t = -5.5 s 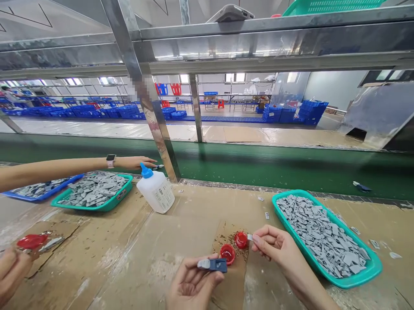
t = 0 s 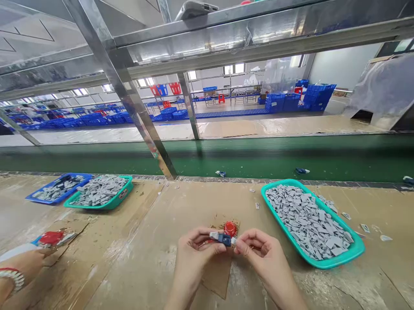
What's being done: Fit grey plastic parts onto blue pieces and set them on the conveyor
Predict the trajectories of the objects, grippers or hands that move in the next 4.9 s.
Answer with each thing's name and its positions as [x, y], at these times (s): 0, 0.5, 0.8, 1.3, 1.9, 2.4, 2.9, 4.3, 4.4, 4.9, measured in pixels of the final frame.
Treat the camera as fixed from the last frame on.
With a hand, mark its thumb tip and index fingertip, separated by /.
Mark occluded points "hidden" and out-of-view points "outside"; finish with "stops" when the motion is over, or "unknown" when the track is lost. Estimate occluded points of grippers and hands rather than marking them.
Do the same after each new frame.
blue piece with grey tip: [221, 238] [229, 242] [234, 240] [231, 223] [231, 180] [209, 173] [185, 166] stops
blue piece with grey tip: [302, 171] [302, 171] [302, 171] [302, 171] [302, 171] [302, 171] [245, 163] [203, 246] [208, 245] [214, 248]
small grey plastic part: [234, 241] [235, 248] [239, 250] [230, 235] hidden hidden hidden hidden hidden hidden
small grey plastic part: hidden hidden hidden hidden hidden hidden [281, 207] [230, 227] [227, 232] [224, 250]
left hand: [228, 244]/[221, 234] [234, 252]/[228, 241] [240, 255]/[234, 246] [229, 229]/[237, 223] [226, 186]/[230, 180] [240, 165]/[243, 161] [244, 163]/[247, 160] [208, 250]/[202, 241] [212, 251]/[207, 241] [221, 256]/[217, 245]
right hand: [236, 239]/[238, 245] [235, 244]/[240, 247] [238, 246]/[245, 247] [267, 217]/[262, 224] [287, 216]/[279, 214] [287, 214]/[279, 213] [284, 205]/[283, 211] [231, 225]/[233, 231] [229, 229]/[231, 236] [222, 250]/[229, 251]

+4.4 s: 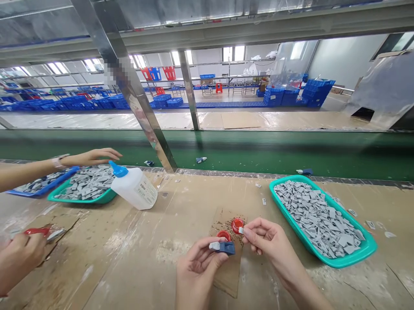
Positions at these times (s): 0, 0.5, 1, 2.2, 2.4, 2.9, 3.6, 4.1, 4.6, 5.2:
blue piece with grey tip: [223, 247] [239, 250] [252, 234] [248, 145] stops
blue piece with grey tip: [304, 171] [304, 171] [304, 171] [304, 171] [297, 138] [316, 145] [140, 237] [160, 252] [185, 259] [201, 262]
small grey plastic part: [241, 231] [241, 252] [240, 244] hidden hidden hidden hidden hidden hidden hidden
small grey plastic part: hidden hidden hidden hidden hidden hidden [263, 212] [241, 224] stops
left hand: [229, 253]/[221, 242] [239, 258]/[232, 246] [246, 246]/[235, 219] [251, 162]/[251, 157] [258, 165]/[258, 162] [264, 179]/[262, 170] [139, 237]/[141, 232] [168, 254]/[159, 237] [194, 260]/[183, 249] [209, 263]/[199, 252]
right hand: [244, 229]/[245, 234] [241, 252]/[245, 252] [244, 242]/[245, 249] [300, 209]/[299, 208] [306, 201]/[307, 196] [304, 201]/[298, 204] [267, 214]/[265, 211] [242, 224]/[243, 229] stops

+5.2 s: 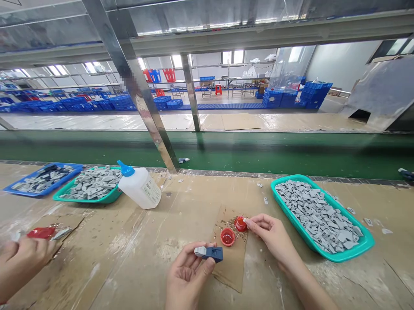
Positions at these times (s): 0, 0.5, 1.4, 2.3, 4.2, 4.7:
blue piece with grey tip: [210, 253] [231, 244] [235, 241] [233, 236] hidden [222, 159]
small grey plastic part: [245, 220] [243, 239] [241, 245] [234, 241] hidden hidden
left hand: [216, 256]/[206, 247] [237, 248]/[227, 238] [242, 245]/[235, 232] [234, 237]/[229, 221] unknown
right hand: [248, 220]/[248, 226] [246, 236]/[248, 242] [246, 240]/[242, 249] [282, 215]/[268, 224] [320, 199]/[308, 193] [274, 213]/[266, 212]

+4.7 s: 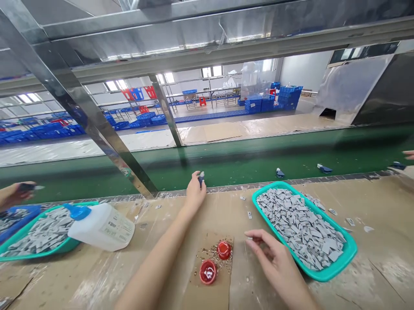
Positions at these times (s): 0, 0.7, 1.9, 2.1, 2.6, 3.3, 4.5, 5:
blue piece with grey tip: [201, 178] [196, 184] [173, 184] [173, 184] [173, 184] hidden hidden hidden
blue piece with grey tip: [279, 173] [279, 173] [241, 173] [235, 173] [189, 235] [181, 287] hidden hidden
small grey plastic part: [249, 239] [222, 248] [252, 233] [252, 237] [245, 255] [245, 257] hidden hidden
left hand: [204, 182]/[201, 173] [198, 183]/[195, 174] [248, 172]/[244, 171] [240, 173]/[239, 171] [190, 241]/[195, 228] [194, 290]/[195, 265] unknown
right hand: [253, 241]/[246, 239] [222, 249]/[225, 253] [257, 233]/[255, 237] [257, 238]/[254, 240] [249, 259]/[248, 259] [249, 260]/[247, 258] [347, 205]/[341, 210] [307, 202]/[304, 205]

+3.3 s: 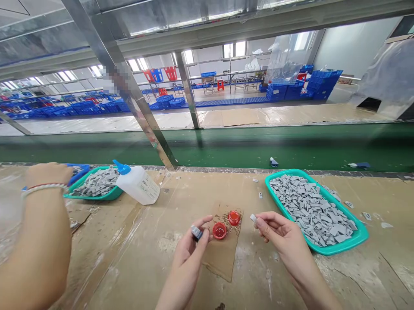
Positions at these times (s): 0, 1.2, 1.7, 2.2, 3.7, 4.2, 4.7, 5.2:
blue piece with grey tip: [197, 232] hidden hidden hidden [226, 181] stops
blue piece with grey tip: [274, 162] [274, 162] [274, 162] [274, 162] [204, 221] [217, 230] [221, 205] [216, 154]
small grey plastic part: hidden hidden hidden hidden [233, 221] [228, 233] [223, 212] hidden
right hand: [256, 220]/[254, 220] [362, 196]/[354, 201] [319, 187]/[315, 190] [304, 198]/[300, 200] [235, 222]/[237, 225] [229, 231]/[235, 233] [262, 207]/[259, 206] [288, 195]/[289, 198]

